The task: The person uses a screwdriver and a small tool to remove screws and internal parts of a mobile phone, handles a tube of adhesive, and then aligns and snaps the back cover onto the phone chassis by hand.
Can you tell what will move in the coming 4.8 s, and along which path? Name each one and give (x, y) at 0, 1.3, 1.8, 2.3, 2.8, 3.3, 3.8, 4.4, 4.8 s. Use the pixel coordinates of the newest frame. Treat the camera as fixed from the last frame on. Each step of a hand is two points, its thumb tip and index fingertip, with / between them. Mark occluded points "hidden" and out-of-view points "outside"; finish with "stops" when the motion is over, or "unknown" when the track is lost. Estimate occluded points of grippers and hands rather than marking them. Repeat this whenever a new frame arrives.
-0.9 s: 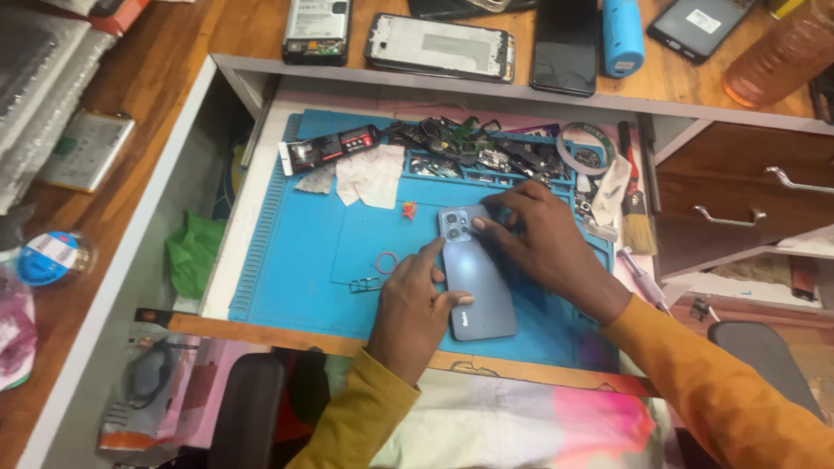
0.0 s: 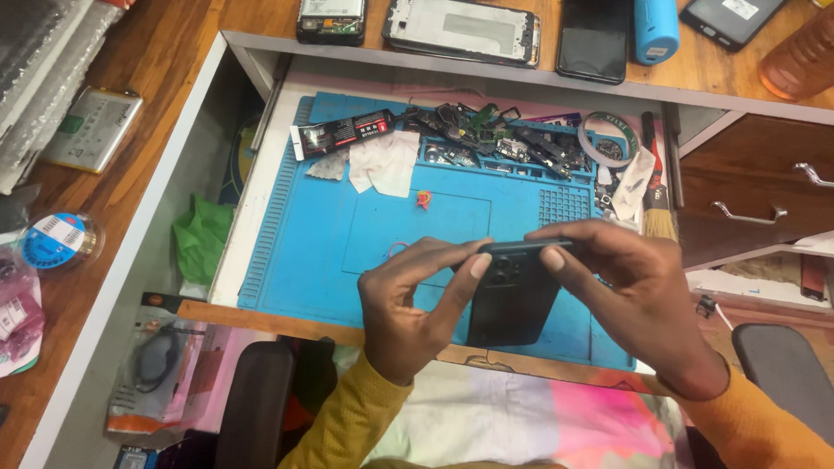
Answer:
blue smartphone: (516, 289) (524, 297) (523, 288) (524, 279) (486, 247) (506, 241) (516, 246) (495, 220) (458, 233)
left hand: (480, 264)/(482, 243) (503, 271)/(510, 247) (505, 279)/(508, 239) (489, 283)/(489, 250) (462, 246)/(462, 219) (496, 270)/(471, 204) (507, 298)/(488, 208) (509, 288)/(479, 228) (498, 294)/(474, 249)
right hand: (551, 259)/(539, 238) (560, 266)/(551, 256) (564, 249)/(544, 246) (550, 270)/(530, 242) (524, 282)/(513, 235) (537, 270)/(515, 259) (516, 300)/(497, 267) (535, 285)/(525, 258) (530, 297)/(523, 257)

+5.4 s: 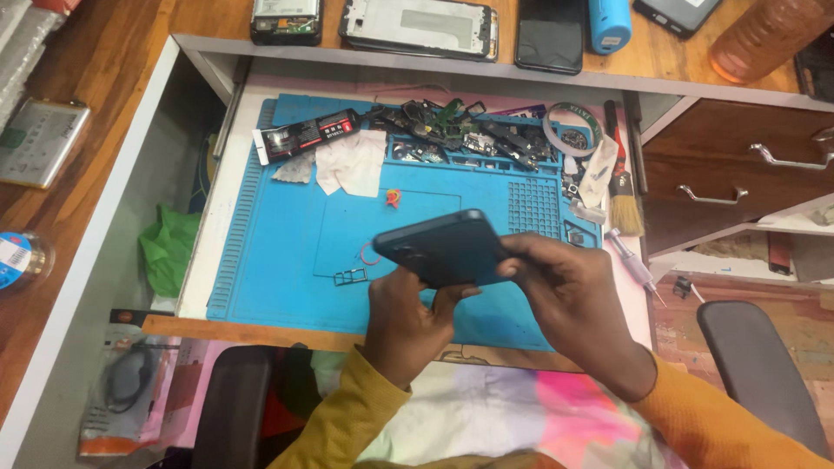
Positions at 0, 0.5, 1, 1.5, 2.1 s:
blue smartphone: (446, 251) (466, 267) (480, 281) (485, 284) (491, 286)
left hand: (465, 281)/(456, 263) (446, 279)/(449, 270) (435, 296)/(454, 276) stops
right hand: (503, 269)/(496, 249) (509, 268)/(489, 247) (529, 286)/(494, 260) (535, 283)/(494, 272) (532, 281)/(505, 270)

